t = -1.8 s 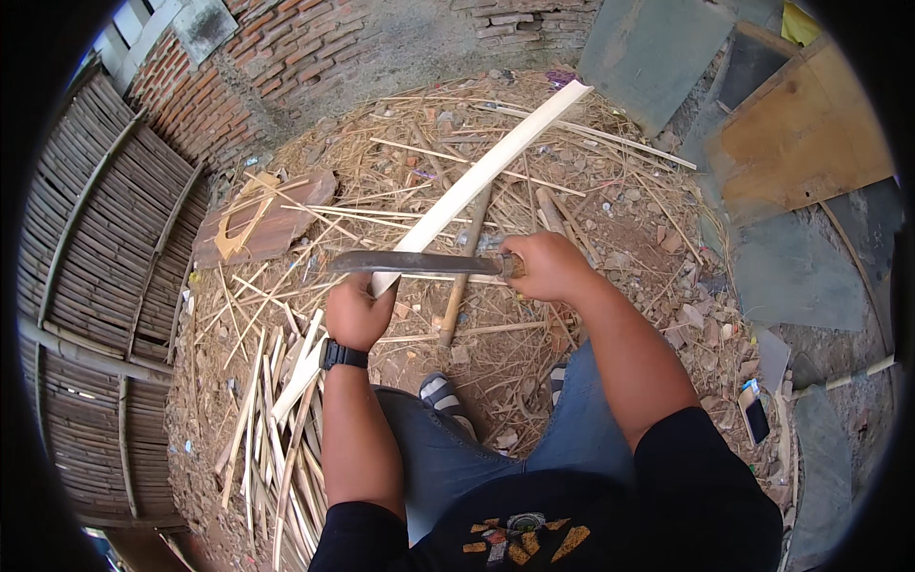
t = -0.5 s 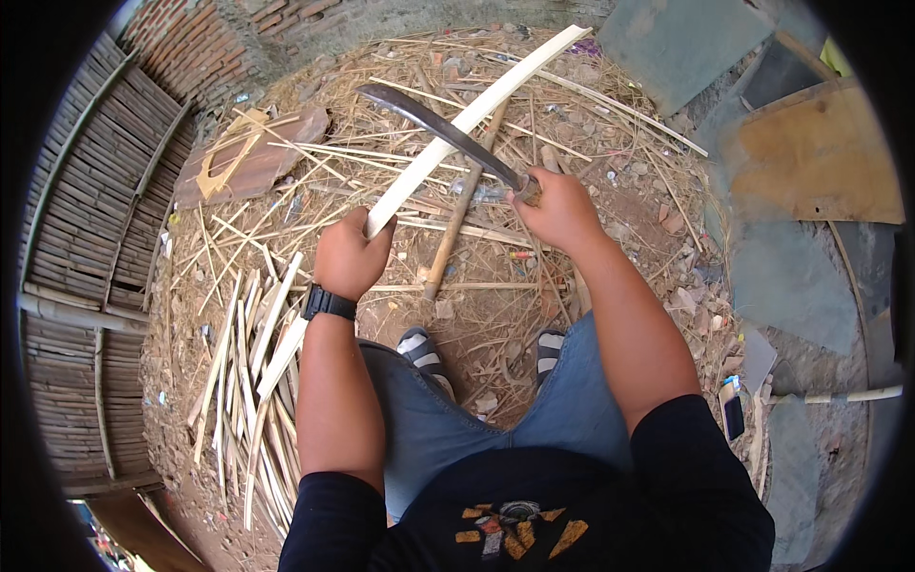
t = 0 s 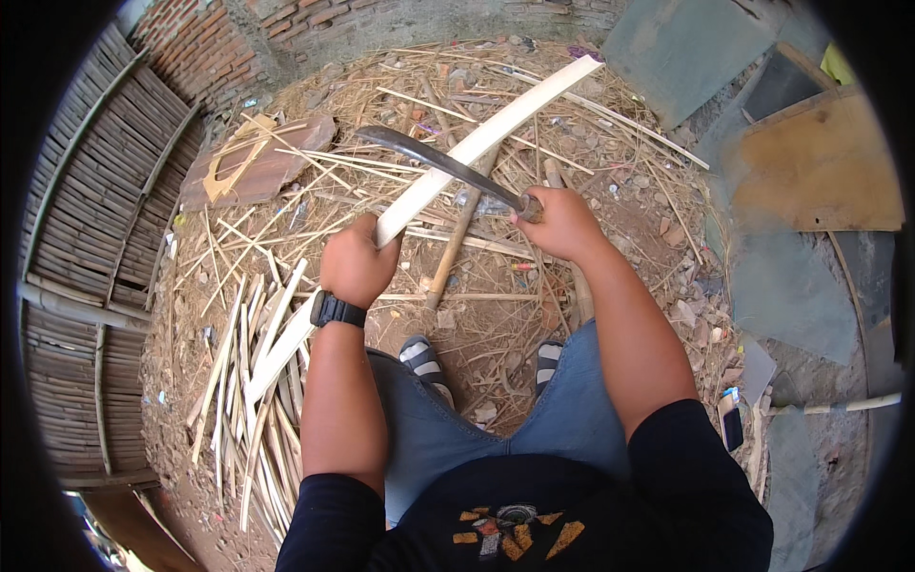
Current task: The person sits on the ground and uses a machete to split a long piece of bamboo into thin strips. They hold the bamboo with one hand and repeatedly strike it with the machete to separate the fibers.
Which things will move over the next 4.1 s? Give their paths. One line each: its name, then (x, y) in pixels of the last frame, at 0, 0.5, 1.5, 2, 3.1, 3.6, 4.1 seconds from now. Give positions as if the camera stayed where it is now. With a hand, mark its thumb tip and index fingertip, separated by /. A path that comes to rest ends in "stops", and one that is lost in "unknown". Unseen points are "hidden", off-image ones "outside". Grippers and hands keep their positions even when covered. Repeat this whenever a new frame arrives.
long pale bamboo slat: (407, 206) (406, 223) (417, 215) (405, 221) (410, 232) stops
machete: (452, 167) (487, 139) (430, 212) (497, 140) (454, 187) (463, 172) (471, 170)
left hand: (396, 241)/(376, 244) (398, 248)/(380, 251) (405, 245)/(381, 248) (404, 246)/(375, 249) (414, 252)/(384, 254) stops
right hand: (512, 233)/(517, 212) (523, 213)/(539, 190) (511, 245)/(512, 217) (535, 211)/(549, 191) (517, 233)/(525, 209) (514, 229)/(525, 206) (524, 222)/(533, 198)

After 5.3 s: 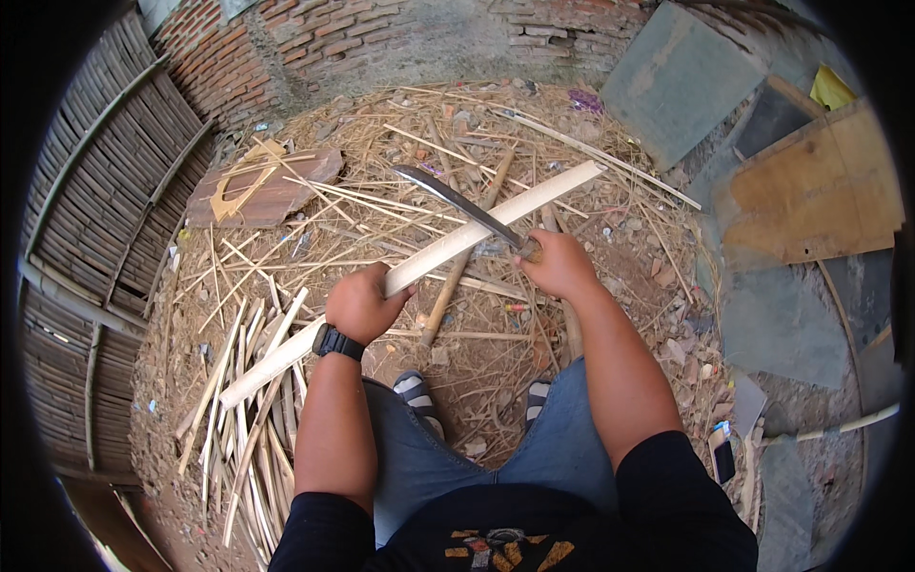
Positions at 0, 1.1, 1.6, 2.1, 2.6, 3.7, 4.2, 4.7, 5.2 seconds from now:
long pale bamboo slat: (407, 272) (417, 258) (417, 252) (408, 258) (414, 262) (408, 274) (408, 274) (411, 275) (413, 282)
machete: (472, 210) (447, 225) (444, 223) (493, 180) (470, 203) (476, 208) stops

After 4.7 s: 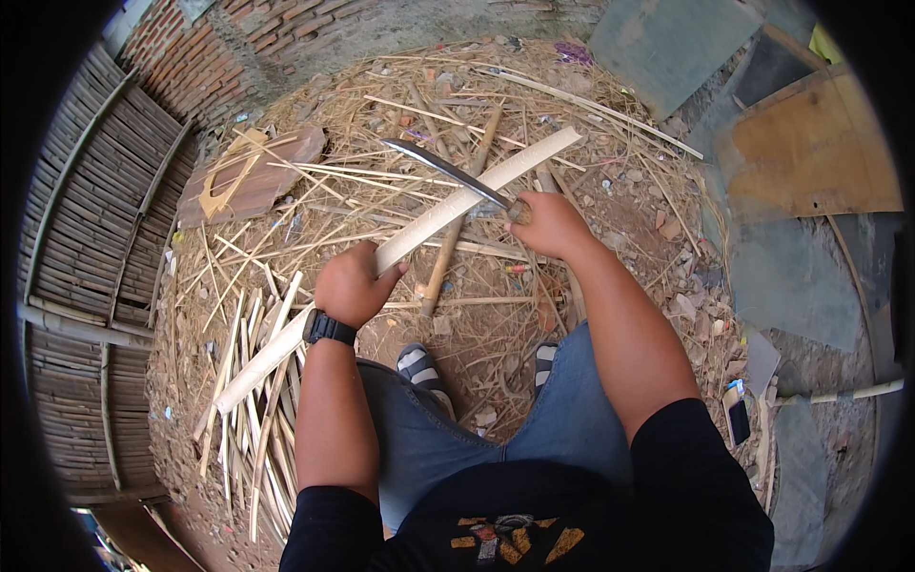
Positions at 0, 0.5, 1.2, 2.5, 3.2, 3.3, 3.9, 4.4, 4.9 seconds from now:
machete: (459, 174) (461, 176) (437, 180) (439, 178) (450, 178) (452, 179) (450, 183) stops

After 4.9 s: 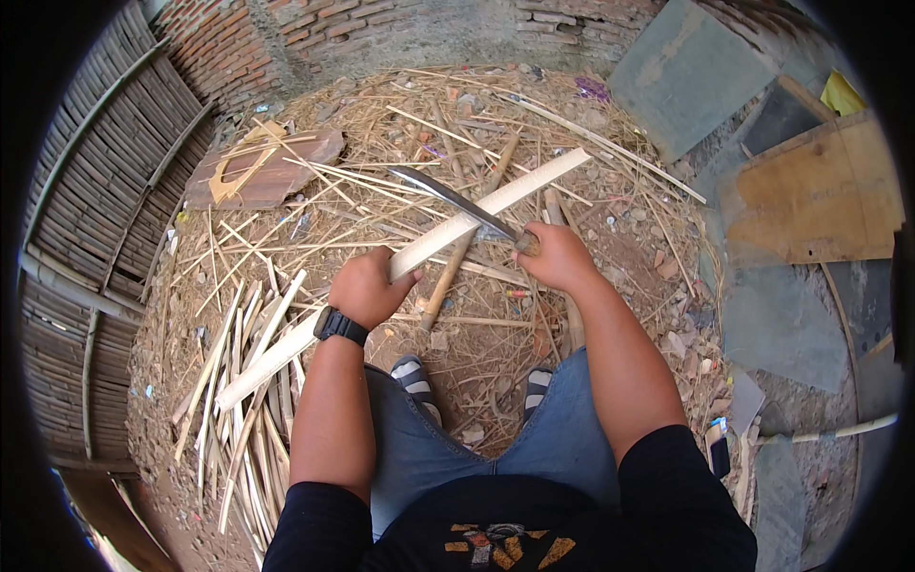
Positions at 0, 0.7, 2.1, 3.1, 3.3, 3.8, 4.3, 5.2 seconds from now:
long pale bamboo slat: (402, 262) (408, 263) (409, 263) (407, 265) (407, 266) (407, 264) (412, 245) (414, 233)
machete: (466, 206) (465, 209) (461, 207) (458, 212) (458, 213) (475, 197) (474, 183) (500, 162)
left hand: (418, 275)/(387, 273) (422, 278)/(392, 274) (423, 277)/(390, 275) (422, 278)/(390, 274) (422, 279)/(389, 275) (423, 277)/(390, 274) (405, 266)/(380, 261) (403, 260)/(381, 257)
right hand: (517, 257)/(525, 237) (515, 261)/(524, 239) (513, 259)/(520, 233) (512, 263)/(519, 239) (510, 266)/(520, 240) (516, 252)/(525, 228) (517, 251)/(529, 226) (535, 232)/(549, 218)

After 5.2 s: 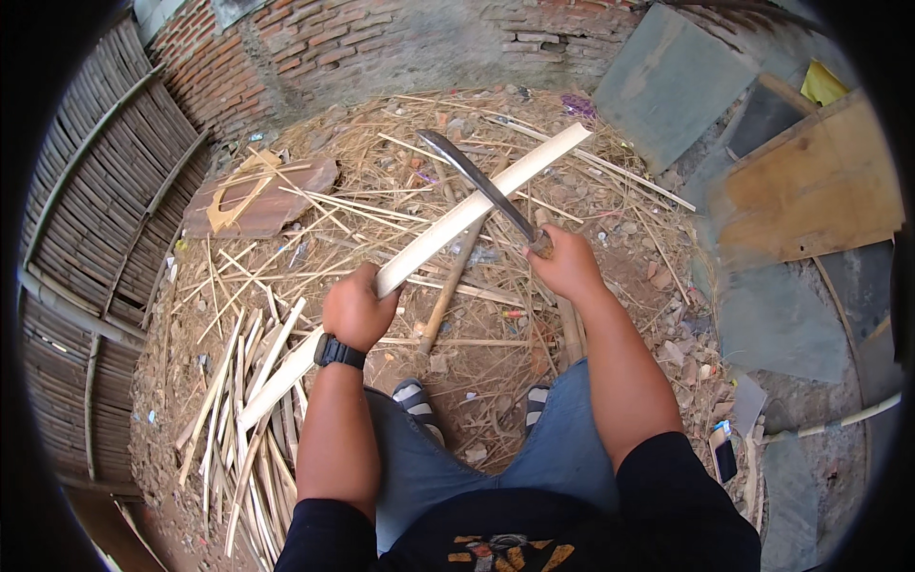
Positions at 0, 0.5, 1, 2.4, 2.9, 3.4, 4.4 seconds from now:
machete: (488, 187) (489, 188) (497, 183) (458, 214) (456, 216) (452, 219) (445, 224)
right hand: (524, 253)/(538, 239) (525, 255)/(534, 237) (525, 253)/(536, 233) (509, 269)/(517, 248) (508, 271)/(515, 253) (508, 274)/(515, 252) (500, 280)/(506, 257)

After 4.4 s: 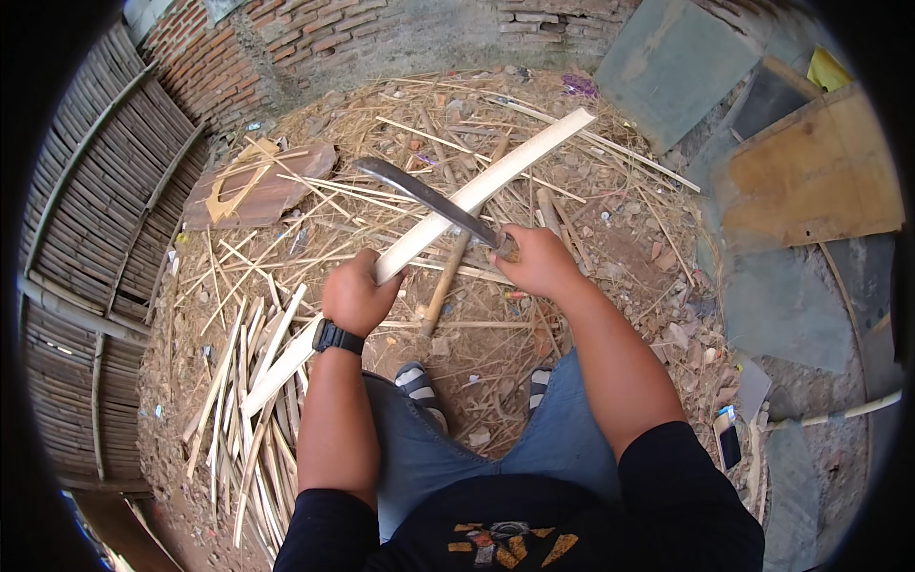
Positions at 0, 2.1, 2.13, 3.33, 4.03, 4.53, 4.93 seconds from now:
machete: (442, 204) (477, 179) (478, 180) (465, 189) (470, 199) (477, 191) (487, 176)
right hand: (500, 260)/(506, 237) (519, 241)/(529, 215) (519, 240)/(529, 214) (514, 246)/(522, 220) (528, 245)/(535, 219) (529, 249)/(538, 226) (526, 244)/(535, 227)

